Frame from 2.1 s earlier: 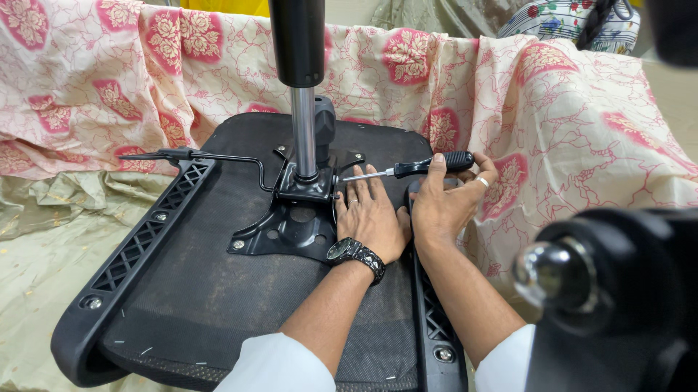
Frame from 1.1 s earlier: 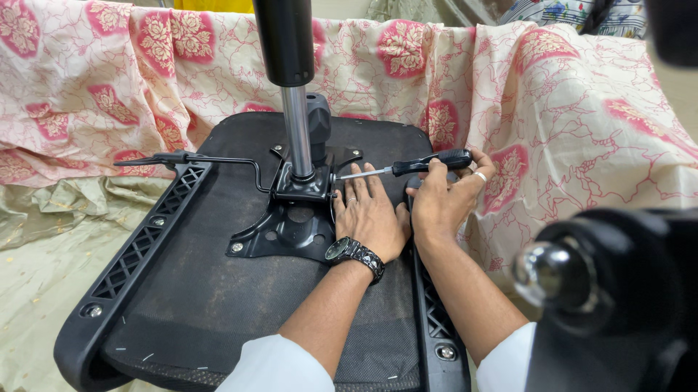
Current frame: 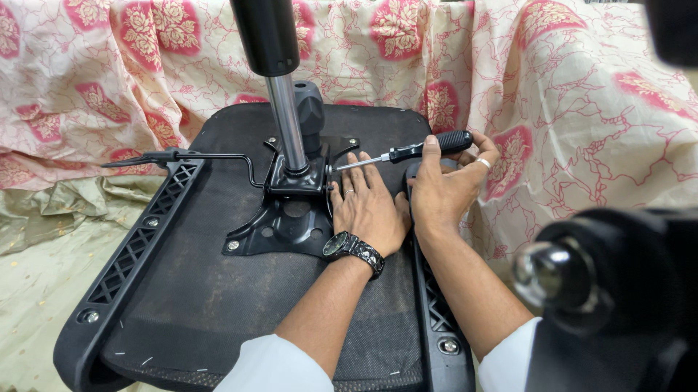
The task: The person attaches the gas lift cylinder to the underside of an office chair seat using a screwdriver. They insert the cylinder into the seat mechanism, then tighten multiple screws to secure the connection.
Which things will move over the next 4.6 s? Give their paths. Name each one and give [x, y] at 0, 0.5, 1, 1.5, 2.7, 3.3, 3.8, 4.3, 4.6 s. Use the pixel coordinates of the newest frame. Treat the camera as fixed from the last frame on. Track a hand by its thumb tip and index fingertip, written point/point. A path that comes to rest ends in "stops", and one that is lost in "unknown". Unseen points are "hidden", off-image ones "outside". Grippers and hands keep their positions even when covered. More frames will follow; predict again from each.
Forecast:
black-handled screwdriver: [406, 154] [406, 154] [406, 154] [405, 154] [403, 155] [417, 161] [429, 167] [372, 169] [336, 191]
left hand: [401, 201]/[356, 154] [401, 200]/[357, 154] [401, 201]/[356, 155] [402, 199]/[357, 154] [402, 202]/[356, 154] [399, 199]/[364, 158] [381, 159]/[402, 173] [308, 163]/[333, 156] [303, 176]/[327, 179]
right hand: [432, 140]/[471, 134] [433, 144]/[475, 136] [433, 144]/[473, 130] [427, 144]/[474, 132] [428, 144]/[473, 136] [465, 130]/[494, 124] [482, 114]/[479, 120] [417, 140]/[412, 151] [382, 144]/[386, 179]

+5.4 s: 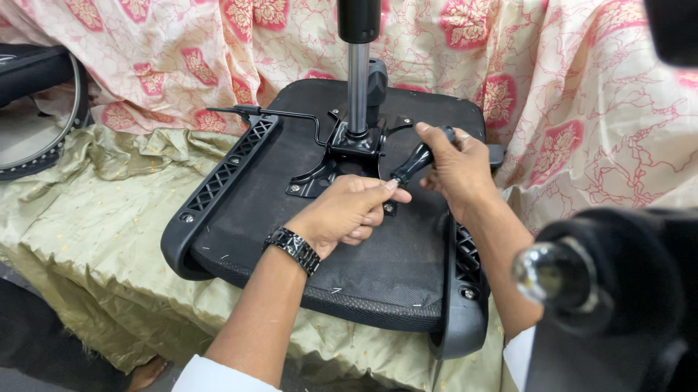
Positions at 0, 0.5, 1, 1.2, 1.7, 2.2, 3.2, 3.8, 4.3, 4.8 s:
black-handled screwdriver: [399, 177] [284, 169] [284, 171] [286, 173] [271, 169] [281, 142] [268, 150] [257, 165] [260, 153] [268, 150]
left hand: [389, 181]/[401, 198] [292, 173]/[309, 188] [293, 181]/[304, 194] [280, 183]/[287, 196] [245, 171]/[241, 177] [225, 122]/[229, 124] [272, 151]/[290, 137] [257, 178]/[261, 157] [262, 163]/[268, 143] [271, 161]/[276, 144]
right hand: [422, 125]/[430, 144] [396, 185]/[405, 175] [393, 184]/[402, 177] [390, 168]/[399, 163] [306, 150]/[316, 163] [338, 134]/[337, 144] [277, 165]/[273, 172] [349, 149]/[368, 137] [346, 153]/[361, 142] [332, 160]/[342, 141]

